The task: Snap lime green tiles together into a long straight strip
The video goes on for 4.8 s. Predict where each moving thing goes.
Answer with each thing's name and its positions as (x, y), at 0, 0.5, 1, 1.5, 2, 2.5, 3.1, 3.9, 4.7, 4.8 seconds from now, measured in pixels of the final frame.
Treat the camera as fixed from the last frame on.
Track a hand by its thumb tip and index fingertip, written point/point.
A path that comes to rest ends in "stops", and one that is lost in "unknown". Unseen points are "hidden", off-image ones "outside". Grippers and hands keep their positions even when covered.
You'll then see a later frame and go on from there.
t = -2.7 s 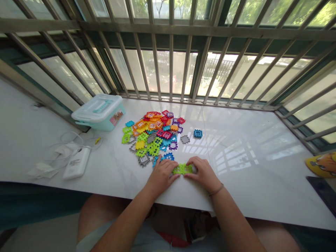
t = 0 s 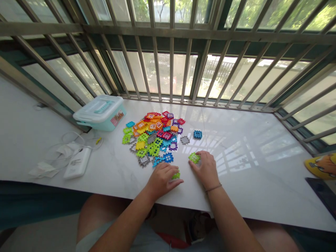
lime green square tile: (194, 158) (195, 157) (194, 158) (185, 165) (182, 167) (182, 167) (182, 167) (200, 157) (210, 135) (210, 135)
lime green square tile: (176, 174) (178, 172) (180, 167) (180, 168) (180, 169) (181, 169) (181, 169) hidden hidden hidden
left hand: (180, 178)/(178, 173) (172, 173)/(176, 178) (178, 172)/(177, 168) (175, 172)/(176, 172) (173, 170)/(176, 170) stops
right hand: (192, 160)/(196, 155) (193, 159)/(198, 154) (191, 160)/(197, 155) (185, 170)/(189, 161) (181, 173)/(185, 163) (181, 173)/(184, 163) (180, 175)/(183, 163) (197, 159)/(201, 152) (210, 139)/(212, 133) (210, 139)/(212, 132)

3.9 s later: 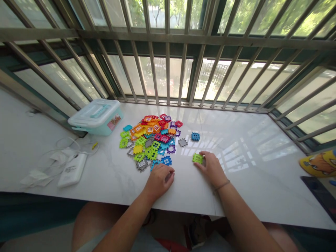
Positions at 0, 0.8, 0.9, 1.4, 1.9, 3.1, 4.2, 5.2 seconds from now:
lime green square tile: (198, 159) (208, 137) stops
left hand: (172, 174)/(174, 173) (171, 174)/(173, 173) (171, 173)/(173, 174) (171, 172)/(173, 173) (169, 171)/(172, 169) (154, 172)/(155, 170) (156, 152)/(156, 144) (158, 148)/(156, 146)
right hand: (195, 161)/(199, 154) (208, 141)/(209, 134) (208, 140)/(210, 134) (179, 158)/(178, 148) (175, 162)/(173, 151) (174, 164)/(171, 162) stops

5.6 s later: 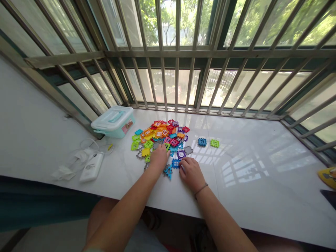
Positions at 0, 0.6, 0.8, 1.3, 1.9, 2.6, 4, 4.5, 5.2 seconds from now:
lime green window tile: hidden hidden hidden (180, 181) (190, 178) (188, 181) (183, 182) stops
lime green window tile: hidden hidden hidden (181, 172) (194, 177) (193, 176) (197, 179) (190, 183) (191, 181)
lime green window tile: hidden hidden hidden (183, 168) (198, 178) (198, 177) (199, 174) (199, 174) (205, 177)
left hand: (169, 151)/(165, 147) (162, 148)/(162, 150) (162, 154)/(162, 156) (179, 168)/(180, 170) (193, 183)/(192, 170) (188, 185)/(189, 175) (179, 188)/(182, 184) (177, 187)/(181, 182) (184, 200)/(191, 188)
right hand: (181, 167)/(179, 166) (178, 175)/(171, 172) (174, 181)/(165, 176) (186, 168)/(185, 164) (202, 175)/(202, 171) (197, 181)/(197, 178) (199, 189)/(192, 185) (199, 191)/(192, 186) (205, 183)/(206, 183)

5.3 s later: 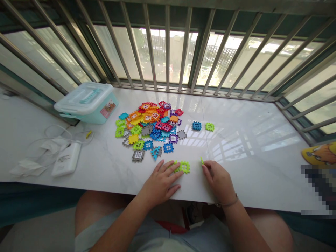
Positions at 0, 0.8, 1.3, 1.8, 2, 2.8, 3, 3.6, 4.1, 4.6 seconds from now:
lime green window tile: (202, 162) (198, 166) (194, 168) (193, 168) (193, 167) (193, 168) stops
left hand: (178, 186)/(185, 173) (174, 177)/(177, 171) (172, 174)/(177, 170) (172, 175)/(177, 170) (162, 173)/(165, 168) (175, 186)/(178, 171) (193, 196)/(192, 174) (162, 186)/(165, 183) (153, 180)/(153, 184) (153, 180)/(153, 184)
right hand: (203, 167)/(202, 166) (199, 172)/(198, 161) (197, 175)/(195, 164) (195, 177)/(193, 165) (210, 163)/(210, 156) (249, 157)/(237, 154) (246, 156)/(235, 154) (245, 155)/(235, 155) (243, 155)/(233, 155) (242, 154)/(233, 155)

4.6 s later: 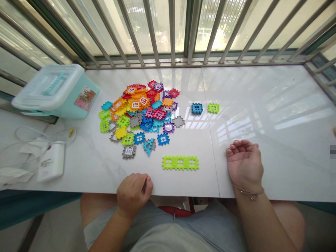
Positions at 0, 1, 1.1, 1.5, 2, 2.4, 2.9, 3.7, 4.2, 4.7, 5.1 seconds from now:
left hand: (147, 178)/(148, 182) (158, 180)/(159, 180) (167, 182)/(169, 175) (175, 183)/(177, 168) (174, 182)/(178, 169) (171, 183)/(173, 172) (170, 183)/(174, 176) (169, 184)/(173, 181) stops
right hand: (256, 141)/(243, 143) (215, 151)/(213, 150) (200, 162)/(201, 154) (194, 168)/(193, 155) (198, 167)/(194, 155) (197, 164)/(196, 153) (191, 173)/(189, 173) stops

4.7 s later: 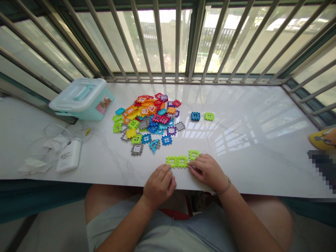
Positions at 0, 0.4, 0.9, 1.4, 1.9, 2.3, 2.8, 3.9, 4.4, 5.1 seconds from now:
lime green window tile: (182, 162) (182, 162) (182, 162) (183, 162) (184, 165) (184, 165) (184, 166) (185, 167) (186, 169) (193, 171)
left hand: (171, 178)/(175, 175) (171, 178)/(175, 175) (172, 177)/(176, 168) (180, 179)/(181, 164) (179, 179)/(179, 166) (177, 177)/(178, 166) (176, 176)/(178, 167) (174, 175)/(177, 167) (174, 175)/(176, 167) (175, 173)/(173, 163)
right hand: (190, 167)/(190, 168) (190, 167)/(190, 167) (196, 158)/(195, 157) (202, 154)/(198, 150) (184, 173)/(185, 159) (185, 171)/(186, 159) (185, 173)/(188, 161) (185, 173)/(189, 162) (187, 174)/(189, 164) (194, 177)/(195, 162)

